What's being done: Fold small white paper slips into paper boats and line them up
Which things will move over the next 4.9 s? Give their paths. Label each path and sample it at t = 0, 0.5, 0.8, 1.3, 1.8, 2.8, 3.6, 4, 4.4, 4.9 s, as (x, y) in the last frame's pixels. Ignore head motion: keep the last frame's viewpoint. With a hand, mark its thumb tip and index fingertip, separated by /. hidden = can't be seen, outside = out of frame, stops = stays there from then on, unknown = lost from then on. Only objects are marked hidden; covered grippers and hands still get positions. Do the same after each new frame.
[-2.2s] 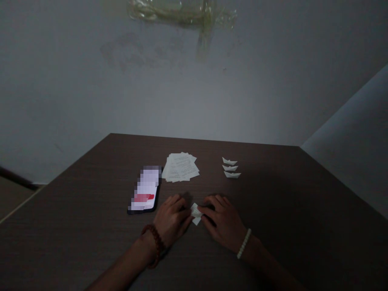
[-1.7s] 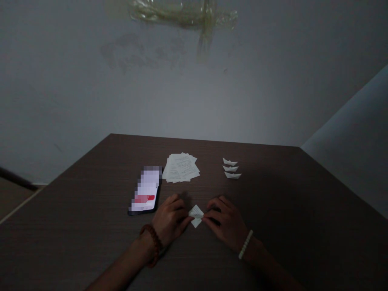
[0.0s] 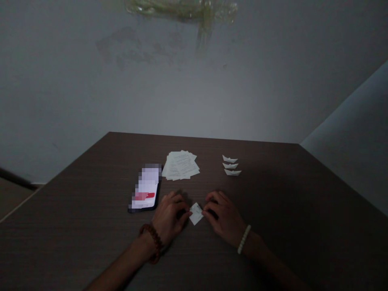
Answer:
left hand: (190, 212)/(189, 214) (190, 209)/(190, 213) (191, 209)/(189, 213) (191, 209)/(188, 213) (190, 208)/(188, 212) (184, 215)/(193, 216) (186, 221)/(194, 218) (186, 221)/(195, 218) (191, 216)/(198, 213) (197, 208)/(200, 204)
right hand: (205, 212)/(205, 214) (204, 210)/(205, 213) (202, 209)/(205, 213) (203, 210)/(206, 213) (203, 209)/(206, 213) (199, 215)/(195, 217) (206, 217)/(199, 216) (214, 218)/(204, 215) (210, 214)/(206, 212) (203, 208)/(205, 206)

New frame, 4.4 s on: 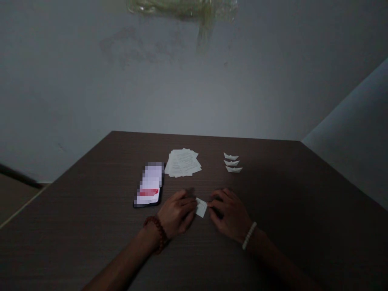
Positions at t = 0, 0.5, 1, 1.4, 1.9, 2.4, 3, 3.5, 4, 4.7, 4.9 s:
left hand: (193, 211)/(200, 208) (199, 204)/(201, 200) (201, 206)/(203, 203) (202, 205)/(200, 211) (202, 206)/(197, 216) (200, 205)/(195, 212) (197, 208)/(200, 208) (198, 208)/(193, 213) (194, 204)/(196, 205) stops
right hand: (212, 209)/(208, 208) (204, 203)/(206, 201) (206, 203)/(207, 205) (203, 204)/(205, 206) (204, 204)/(209, 212) (205, 204)/(209, 208) (209, 204)/(206, 207) (206, 208)/(206, 211) (209, 203)/(207, 206) (207, 206)/(203, 198) (205, 206)/(205, 206)

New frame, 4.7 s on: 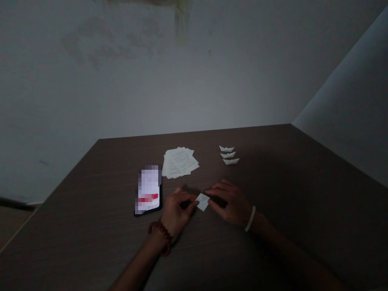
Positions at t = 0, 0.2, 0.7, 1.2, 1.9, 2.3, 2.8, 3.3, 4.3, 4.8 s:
left hand: (198, 201)/(200, 201) (198, 202)/(200, 204) (195, 202)/(199, 204) (195, 202)/(198, 204) (194, 205)/(198, 206) (195, 205)/(200, 206) (195, 205)/(198, 207) (205, 215)/(206, 203) (203, 211)/(204, 211) (204, 210)/(205, 213)
right hand: (210, 202)/(205, 195) (208, 203)/(208, 202) (209, 201)/(209, 201) (209, 201)/(209, 201) (212, 202)/(209, 204) (211, 201)/(210, 203) (212, 203)/(211, 205) (212, 203)/(212, 206) (217, 207)/(208, 206) (216, 207)/(209, 206)

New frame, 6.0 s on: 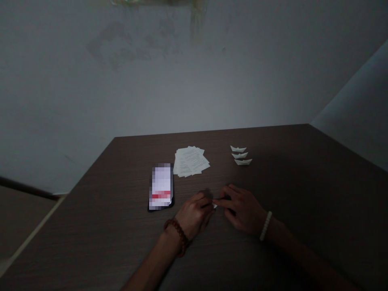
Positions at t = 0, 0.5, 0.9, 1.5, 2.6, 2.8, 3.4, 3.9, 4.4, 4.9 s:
left hand: (214, 210)/(214, 215) (213, 211)/(217, 212) (213, 210)/(217, 213) (213, 211)/(219, 209) (212, 212)/(217, 212) (212, 214)/(218, 208) (214, 215)/(221, 205) (214, 214)/(220, 204) (210, 213)/(210, 214) (210, 211)/(209, 213)
right hand: (227, 208)/(213, 204) (224, 206)/(213, 199) (218, 205)/(214, 201) (217, 203)/(216, 204) (220, 203)/(220, 203) (221, 202)/(220, 200) (221, 199)/(217, 200) (221, 198)/(219, 202) (221, 198)/(221, 203) (218, 201)/(218, 199)

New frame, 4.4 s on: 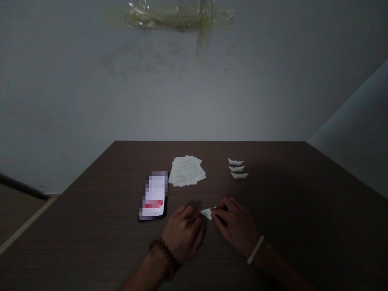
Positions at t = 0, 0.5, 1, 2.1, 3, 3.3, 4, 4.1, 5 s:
left hand: (202, 228)/(202, 228) (202, 226)/(201, 227) (202, 225)/(202, 226) (206, 218)/(207, 214) (209, 220)/(203, 229) (209, 219)/(209, 224) (206, 214)/(205, 216) (205, 213)/(205, 215) (207, 214)/(208, 213)
right hand: (215, 213)/(214, 217) (212, 216)/(212, 213) (212, 215)/(214, 209) (213, 217)/(216, 218) (214, 215)/(215, 220) (214, 216)/(215, 221) (213, 215)/(213, 219) (212, 215)/(211, 218) (212, 217)/(210, 217)

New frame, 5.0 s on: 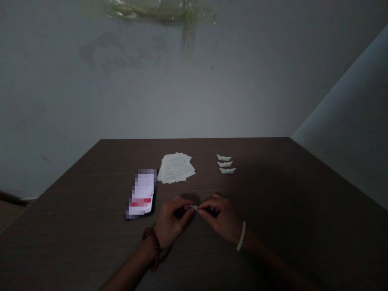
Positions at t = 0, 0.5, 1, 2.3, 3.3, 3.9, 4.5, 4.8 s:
left hand: (194, 209)/(196, 208) (193, 210)/(196, 208) (193, 210)/(196, 208) (194, 212)/(199, 210) (192, 223)/(199, 220) (195, 220)/(199, 222) (194, 216)/(197, 207) (193, 215)/(196, 210)

